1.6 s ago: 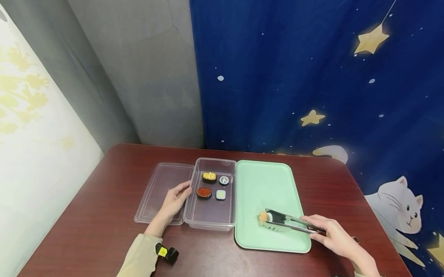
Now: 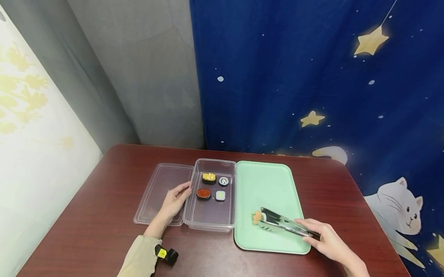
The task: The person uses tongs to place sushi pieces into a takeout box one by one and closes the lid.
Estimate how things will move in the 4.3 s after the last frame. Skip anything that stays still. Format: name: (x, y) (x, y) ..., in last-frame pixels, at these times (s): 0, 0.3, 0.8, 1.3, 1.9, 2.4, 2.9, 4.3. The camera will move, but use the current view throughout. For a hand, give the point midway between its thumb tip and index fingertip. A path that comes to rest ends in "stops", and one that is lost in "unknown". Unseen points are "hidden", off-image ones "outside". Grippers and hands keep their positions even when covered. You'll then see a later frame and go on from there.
metal tongs: (295, 227) (294, 228) (292, 218) (278, 201) (243, 199) (234, 204) (235, 205) (246, 191)
cone-shaped sushi hand roll: (265, 217) (266, 217) (263, 206) (248, 192) (213, 197) (207, 208) (208, 209) (211, 212)
right hand: (295, 231) (295, 232) (293, 223) (278, 205) (243, 201) (234, 204) (232, 204) (245, 193)

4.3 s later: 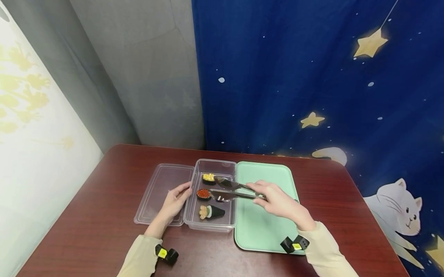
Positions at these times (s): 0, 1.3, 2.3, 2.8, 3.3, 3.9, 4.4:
metal tongs: (246, 192) (311, 183) (313, 197) (309, 189) (314, 204) stops
left hand: (187, 187) (187, 187) (187, 187) (186, 186) (168, 186) (143, 193) (132, 197)
right hand: (246, 194) (311, 187) (313, 197) (304, 184) (269, 166) (213, 165) (172, 178)

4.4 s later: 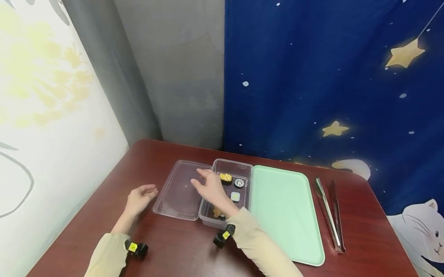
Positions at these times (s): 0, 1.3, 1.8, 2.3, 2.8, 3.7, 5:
clear plastic lid: (183, 189) (164, 190) (160, 173) (157, 163) (164, 166) (206, 165) (228, 185)
left hand: (152, 189) (137, 193) (129, 178) (131, 171) (137, 162) (177, 155) (204, 172)
right hand: (190, 174) (184, 184) (179, 176) (183, 166) (191, 160) (228, 161) (249, 184)

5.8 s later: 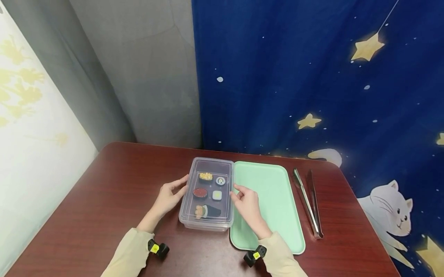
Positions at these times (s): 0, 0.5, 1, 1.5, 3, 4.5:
left hand: (184, 182) (186, 168) (190, 166) (190, 166) (184, 177) (180, 216)
right hand: (228, 189) (232, 172) (229, 166) (228, 165) (230, 173) (226, 224)

